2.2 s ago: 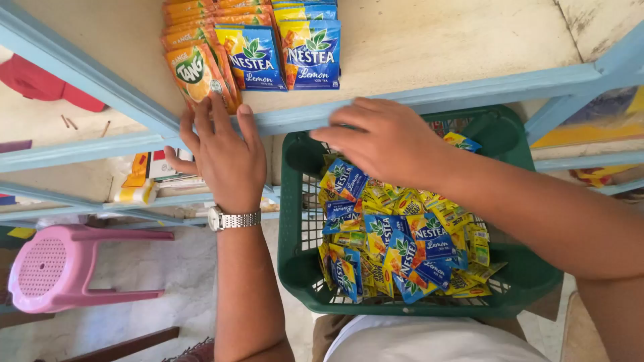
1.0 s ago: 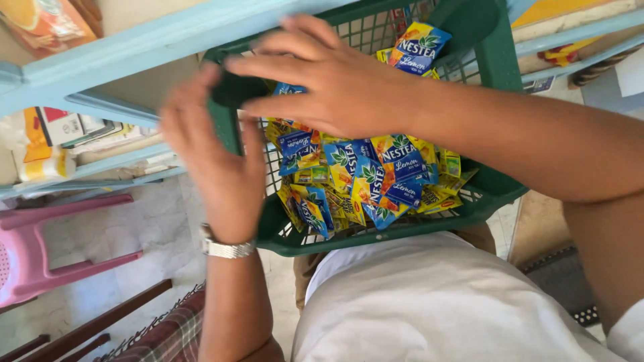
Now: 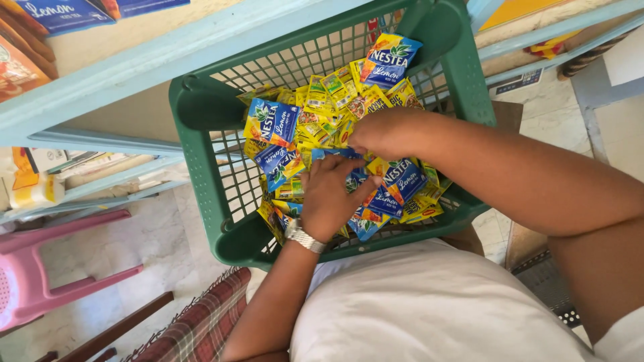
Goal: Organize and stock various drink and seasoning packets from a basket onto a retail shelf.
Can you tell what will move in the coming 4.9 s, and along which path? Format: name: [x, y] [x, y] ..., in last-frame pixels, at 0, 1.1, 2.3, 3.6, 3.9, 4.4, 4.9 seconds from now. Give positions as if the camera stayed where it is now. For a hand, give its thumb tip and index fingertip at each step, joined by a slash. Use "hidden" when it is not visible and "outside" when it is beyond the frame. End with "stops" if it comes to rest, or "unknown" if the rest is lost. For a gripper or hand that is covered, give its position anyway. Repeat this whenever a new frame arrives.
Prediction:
blue and yellow Nestea lemon packet: [399, 178] [298, 111] outside outside outside outside outside
left hand: [379, 185]/[362, 164] [282, 128]/[273, 116] [29, 49]/outside [52, 55]/[3, 21] [61, 53]/[9, 15] [134, 101]/[84, 69] [355, 203]/[335, 190]
right hand: [379, 154]/[368, 154] [331, 116]/[326, 98] [90, 4]/outside [72, 29]/outside [78, 37]/[55, 7] [247, 115]/[241, 105] [376, 178]/[371, 167]

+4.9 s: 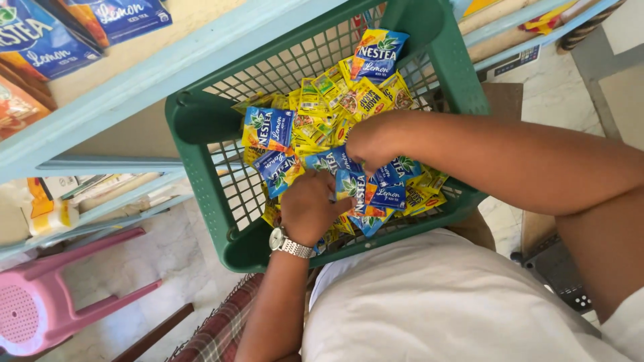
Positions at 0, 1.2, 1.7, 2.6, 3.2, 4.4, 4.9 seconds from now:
blue and yellow Nestea lemon packet: [351, 190] [256, 102] [92, 19] outside outside outside outside
blue and yellow Nestea lemon packet: [376, 55] [376, 55] hidden hidden hidden [379, 53] [378, 73]
left hand: [353, 204]/[332, 193] [244, 134]/[237, 127] [101, 72]/[70, 73] [117, 45]/[66, 16] [117, 48]/[57, 19] [359, 80]/[344, 46] [375, 94]/[362, 90]
right hand: [373, 176]/[367, 165] [298, 108]/[296, 81] [154, 9]/outside outside outside [398, 37]/[390, 28] [391, 50]/[372, 30]

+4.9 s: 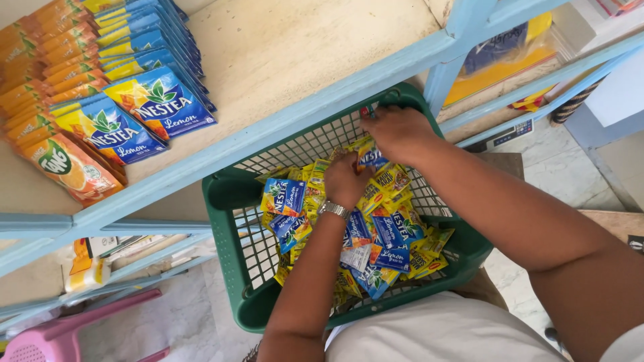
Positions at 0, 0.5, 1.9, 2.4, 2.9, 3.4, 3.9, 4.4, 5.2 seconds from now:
blue and yellow Nestea lemon packet: [371, 155] [329, 155] [274, 160] [104, 152] [108, 134] [107, 136] [103, 137] [118, 135] [118, 135]
blue and yellow Nestea lemon packet: [290, 230] [290, 230] [290, 230] [290, 230] [290, 230] [290, 230] [290, 230] [290, 230] [335, 210]
left hand: [372, 170]/[361, 167] [328, 165]/[328, 160] [272, 184]/[244, 176] [148, 192]/[98, 173] [151, 175]/[110, 159] [148, 175]/[110, 157] [168, 190]/[106, 160] [273, 226]/[248, 195] [328, 214]/[323, 203]
right hand: [381, 137]/[365, 123] [346, 156]/[344, 140] [305, 165]/[305, 152] [140, 160]/[140, 144] [138, 149]/[127, 134] [152, 164]/[126, 150] [159, 166]/[125, 147] [291, 200]/[263, 195] [347, 212]/[331, 201]

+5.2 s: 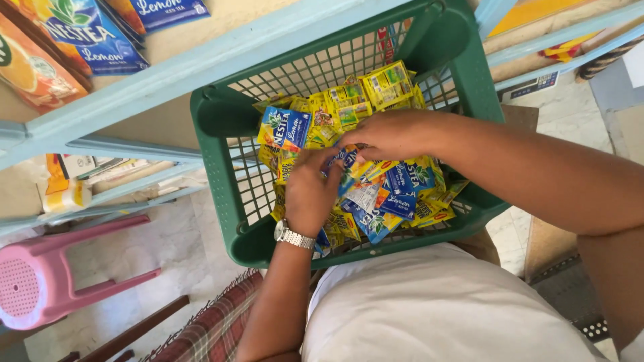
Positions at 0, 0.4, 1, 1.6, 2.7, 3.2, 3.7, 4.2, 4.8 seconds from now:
blue and yellow Nestea lemon packet: [345, 161] [342, 163] [335, 131] [326, 125] [198, 13] outside outside [162, 6] [162, 6]
left hand: [341, 165]/[336, 151] [335, 159]/[328, 145] [337, 158]/[332, 140] [325, 148]/[323, 136] [223, 94]/[122, 44] [211, 62]/[132, 21] [217, 64]/[131, 26] [231, 84]/[136, 34] [364, 210]/[379, 183]
right hand: [361, 164]/[344, 151] [360, 168]/[349, 143] [348, 108]/[343, 87] [349, 121]/[350, 125] [230, 34]/outside [189, 7]/outside [174, 8]/outside [198, 31]/[209, 11] [404, 168]/[386, 172]

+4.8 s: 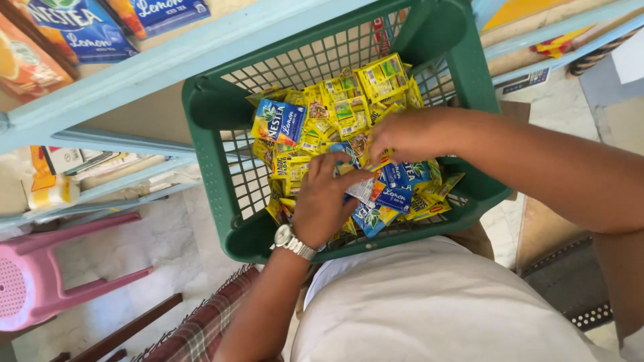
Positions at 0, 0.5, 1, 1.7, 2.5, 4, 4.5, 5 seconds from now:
Nestea lemon packet with white back: [361, 189] [360, 153] [338, 135] [327, 118] [258, 66] outside outside outside
left hand: [356, 204]/[371, 177] [349, 158]/[346, 146] [325, 146]/[323, 141] [321, 144]/[314, 137] [237, 112]/[209, 95] [185, 48]/outside [224, 79]/[148, 44] [398, 169]/[372, 152]
right hand: [396, 162]/[378, 166] [366, 178]/[352, 147] [356, 129]/[351, 123] [356, 115]/[350, 103] [300, 82]/[298, 48] outside [284, 61]/[309, 46] [388, 136]/[382, 120]

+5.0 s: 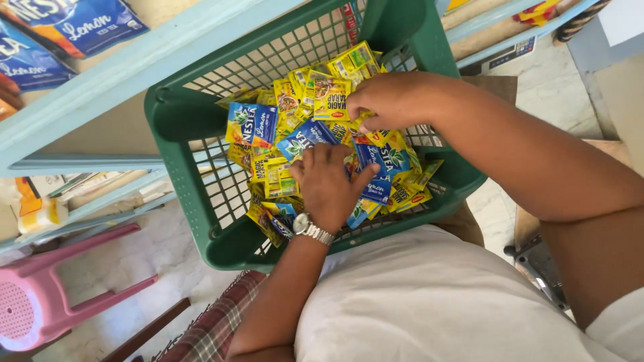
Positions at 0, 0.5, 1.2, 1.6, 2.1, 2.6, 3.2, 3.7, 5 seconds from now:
blue and yellow Nestea lemon packet: [369, 158] [349, 145] [333, 122] [319, 112] [283, 97] [122, 12] outside outside [96, 5]
left hand: [377, 168]/[349, 153] [343, 150]/[338, 132] [323, 141]/[313, 128] [317, 137]/[304, 133] [267, 126]/[246, 120] [40, 63]/[24, 64] outside outside [319, 152]/[296, 125]
right hand: [365, 134]/[358, 118] [367, 142]/[340, 121] [345, 108]/[344, 89] [339, 111]/[337, 96] [309, 100]/[300, 59] [130, 7]/outside [107, 12]/outside [85, 15]/outside [338, 134]/[310, 118]

